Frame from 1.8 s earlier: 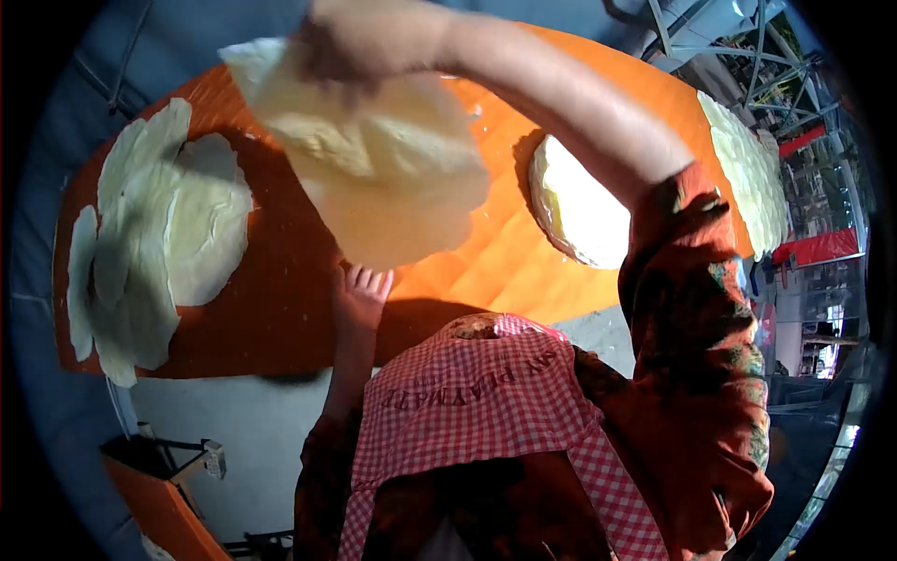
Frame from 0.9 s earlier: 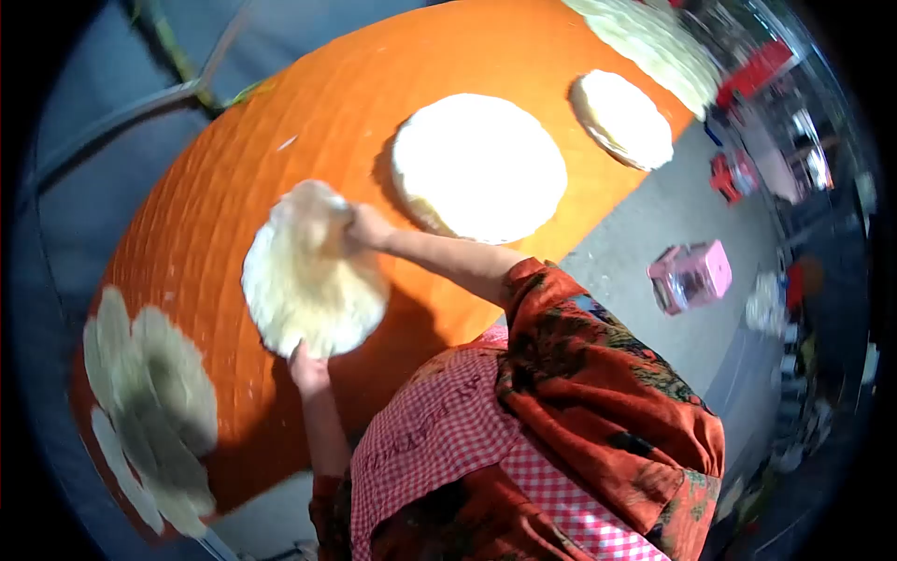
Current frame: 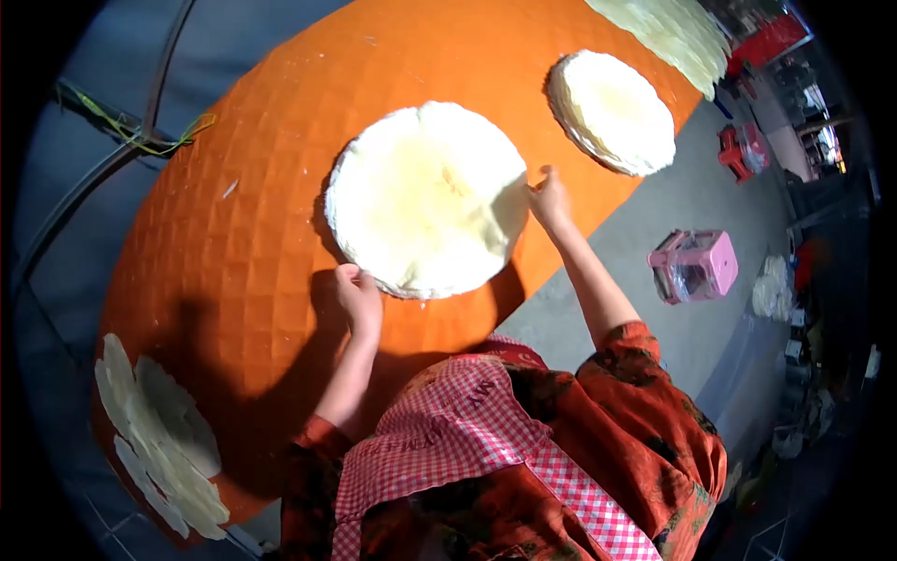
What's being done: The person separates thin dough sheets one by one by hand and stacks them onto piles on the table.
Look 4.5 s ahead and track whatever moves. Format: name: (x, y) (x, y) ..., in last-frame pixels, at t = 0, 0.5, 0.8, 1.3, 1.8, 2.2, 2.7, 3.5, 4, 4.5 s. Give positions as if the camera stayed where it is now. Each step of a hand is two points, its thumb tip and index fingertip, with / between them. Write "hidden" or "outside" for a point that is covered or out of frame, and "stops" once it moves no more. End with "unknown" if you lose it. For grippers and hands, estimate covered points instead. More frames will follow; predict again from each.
thin round dough sheet: (157, 502) (157, 502) (157, 502) (157, 502) (157, 502) (157, 502) (144, 510) (117, 479) (150, 486) (153, 478)
left hand: (371, 272)/(357, 262) (409, 272)/(379, 240) (415, 333)/(397, 309) (296, 527)/(295, 523) outside/(248, 559) (239, 559)/(240, 557) (190, 537)/(189, 535) (180, 525)/(179, 524) (182, 524)/(183, 520) (201, 536)/(202, 534)
right hand: (518, 187)/(532, 174) (491, 169)/(504, 146) (378, 279)/(369, 233) (275, 475)/(260, 464) (208, 522)/(208, 519) (163, 506)/(164, 500) (134, 497)/(133, 494) (112, 470)/(110, 467) (171, 493)/(162, 490) (170, 485)/(166, 483)

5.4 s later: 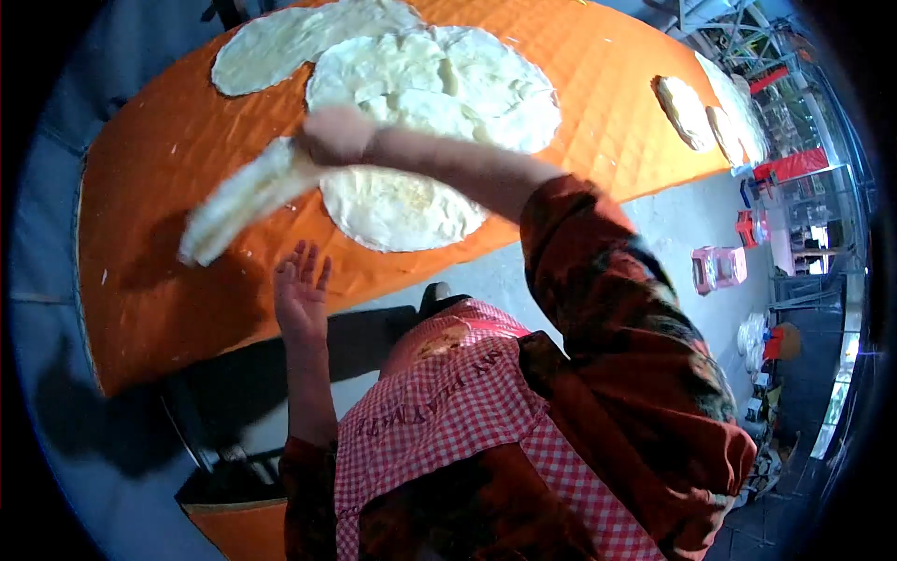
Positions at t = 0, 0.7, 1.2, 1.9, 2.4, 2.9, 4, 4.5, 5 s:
thin round dough sheet: (255, 196) (419, 176) (418, 159) (394, 88) (464, 95) (466, 85) (620, 110) stops
thin round dough sheets: (498, 91) (498, 91) (498, 91) (498, 91) (498, 91) (528, 130) hidden hidden hidden
thin round dough sheet: (362, 22) (362, 22) (362, 22) (362, 22) (362, 22) (362, 22) (363, 33) (420, 62) (604, 51)
left hand: (291, 269)/(301, 252) (379, 255)/(371, 254) (382, 262)/(371, 263) (373, 142)/(355, 148) (452, 128)/(433, 126) (458, 113)/(432, 117) (282, 67)/(279, 56) (466, 83)/(465, 76) (602, 92)/(603, 93)
right hand: (315, 160)/(310, 156) (521, 172)/(523, 159) (481, 137)/(472, 121) (446, 72)/(457, 76) (533, 76)/(537, 74) (521, 63)/(523, 68) (419, 18)/(418, 25) (474, 57)/(467, 61) (651, 65)/(646, 60)

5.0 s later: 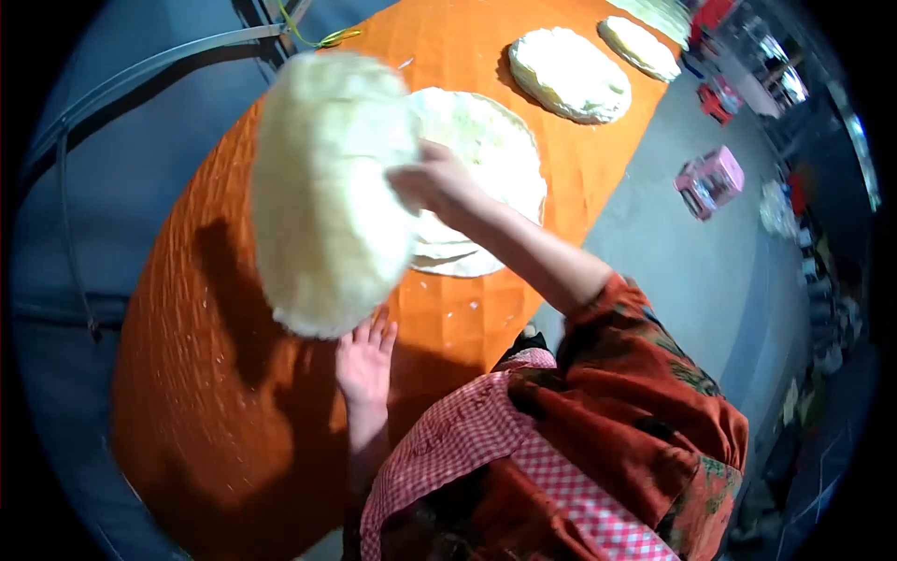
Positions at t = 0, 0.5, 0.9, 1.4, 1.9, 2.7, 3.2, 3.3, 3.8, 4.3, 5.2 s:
thin round dough sheet: (334, 194) (506, 144) (473, 145) (452, 126) (445, 95) (464, 81) (460, 157) (461, 155) (470, 60) (482, 122) (469, 119)
left hand: (340, 339)/(355, 310) (447, 253)/(444, 254) (459, 264)/(450, 266) (454, 241)/(449, 242) (456, 240)/(453, 239) (424, 261)/(415, 266) (440, 251)/(437, 249) (436, 244)/(432, 241) (444, 247)/(439, 247) (477, 236)/(469, 237) (448, 230)/(454, 213)
right hand: (388, 181)/(379, 172) (529, 229)/(528, 217) (495, 222)/(480, 212) (454, 104)/(446, 106) (482, 155)/(468, 155) (474, 92)/(466, 93) (479, 220)/(466, 210) (481, 236)/(464, 214) (478, 76)/(461, 76) (511, 161)/(498, 162) (499, 158)/(491, 150)

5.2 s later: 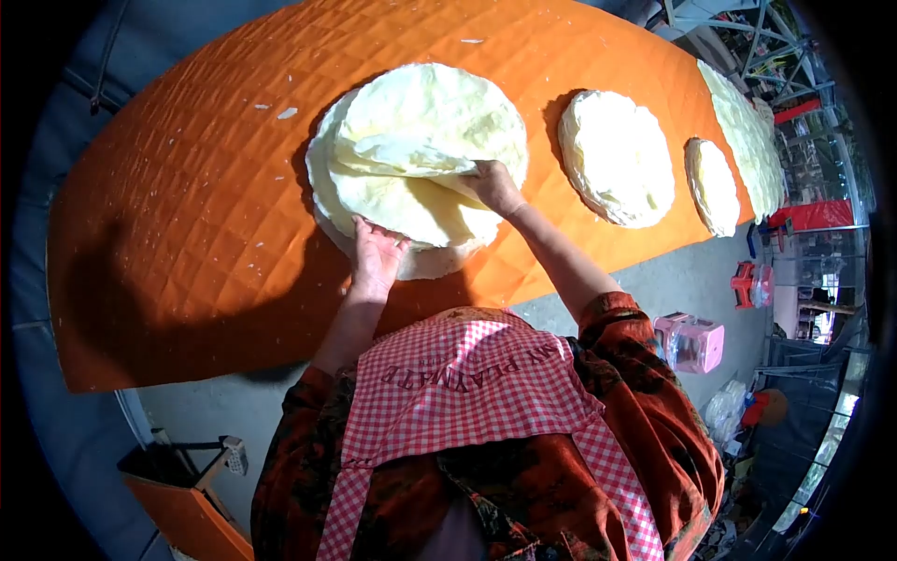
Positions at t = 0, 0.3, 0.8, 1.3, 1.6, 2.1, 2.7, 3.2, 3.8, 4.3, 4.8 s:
thin round dough sheet: (429, 123) (428, 125) (428, 119) (422, 144) (424, 140) (422, 86) (424, 133) (457, 125) (596, 146) (633, 161) (646, 155)
left hand: (354, 214)/(380, 202) (346, 207)/(374, 195) (355, 205)/(361, 203) (386, 216)/(383, 208) (393, 217)/(387, 212) (383, 217)/(383, 211) (372, 199)/(389, 191) (353, 201)/(362, 187) (524, 138)/(504, 112) (584, 149)/(577, 139) (596, 128)/(570, 122)
right hand: (459, 180)/(459, 169) (457, 182)/(458, 173) (463, 173)/(463, 165) (431, 227)/(427, 200) (432, 208)/(427, 184) (466, 158)/(448, 151) (440, 180)/(443, 174) (554, 124)/(559, 120) (645, 158)/(642, 152) (668, 189)/(666, 186) (686, 179)/(679, 178)

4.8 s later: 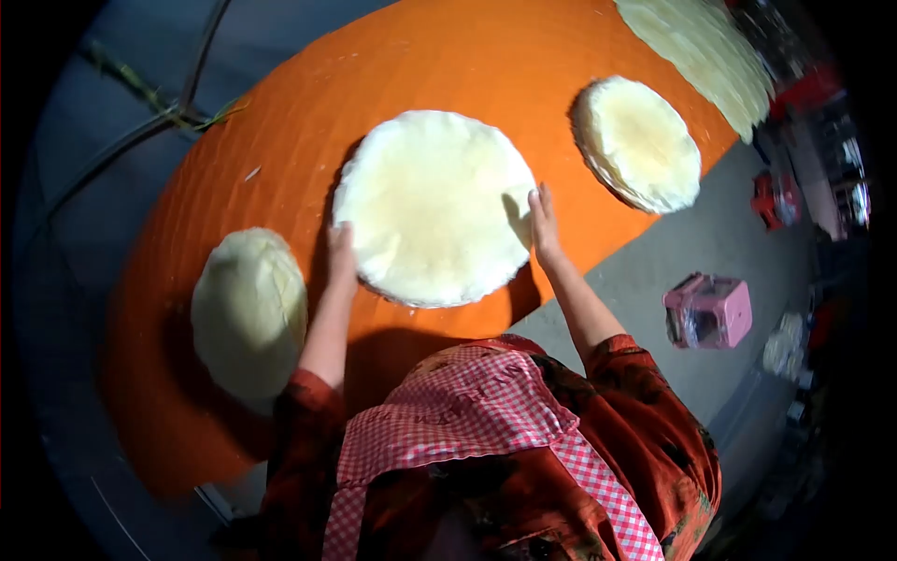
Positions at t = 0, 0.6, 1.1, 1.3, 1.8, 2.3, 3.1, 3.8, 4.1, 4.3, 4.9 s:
thin round dough sheet: (435, 208) (319, 289) stops
bunch of thin dough sheets: (249, 316) (249, 316) (249, 316) (249, 316) (245, 317) (220, 315) (178, 267) (245, 317) (231, 303) (191, 243) (248, 301)
left hand: (329, 239)/(318, 236) (288, 383)/(283, 379) (240, 419)/(241, 414) (231, 417)/(234, 413) (223, 408)/(224, 400) (200, 407)/(205, 394) (225, 406)/(232, 393) (223, 407)/(227, 394) (225, 403)/(219, 387) (230, 406)/(225, 399) (242, 402)/(236, 399)
right hand: (528, 199)/(536, 189) (277, 348)/(271, 329) (253, 401)/(239, 390) (252, 406)/(236, 394) (234, 400)/(230, 385) (203, 393)/(203, 386) (169, 370)/(165, 366) (234, 416)/(221, 391) (194, 365)/(193, 355) (119, 328)/(119, 321) (248, 368)/(241, 365)

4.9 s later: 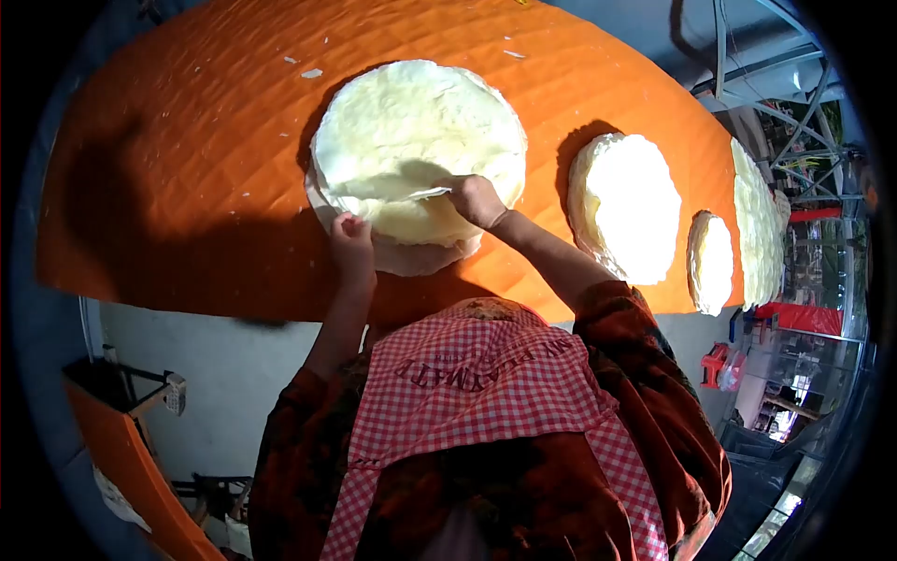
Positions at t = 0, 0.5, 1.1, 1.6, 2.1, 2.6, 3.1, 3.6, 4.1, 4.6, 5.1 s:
bunch of thin dough sheets: (418, 135) (424, 130) (412, 85) (382, 122) (395, 159) (394, 156) (335, 17) outside (347, 192) (329, 191) (344, 114)
left hand: (364, 223)/(353, 215) (375, 218)/(366, 217) (333, 222)/(339, 211) (366, 262)/(373, 245) (379, 249)/(376, 236) (380, 239)/(368, 229) (377, 239)/(374, 234) (323, 289)/(320, 274) (347, 294)/(350, 279) (328, 271)/(328, 253) (296, 247)/(326, 219)
right hand: (452, 194)/(438, 184) (448, 180)/(445, 171) (499, 119)/(475, 106) (451, 148)/(423, 137) (420, 229)/(404, 213) (410, 220)/(405, 203) outside outside (372, 253)/(375, 243) (346, 248)/(339, 227) (461, 105)/(457, 94)

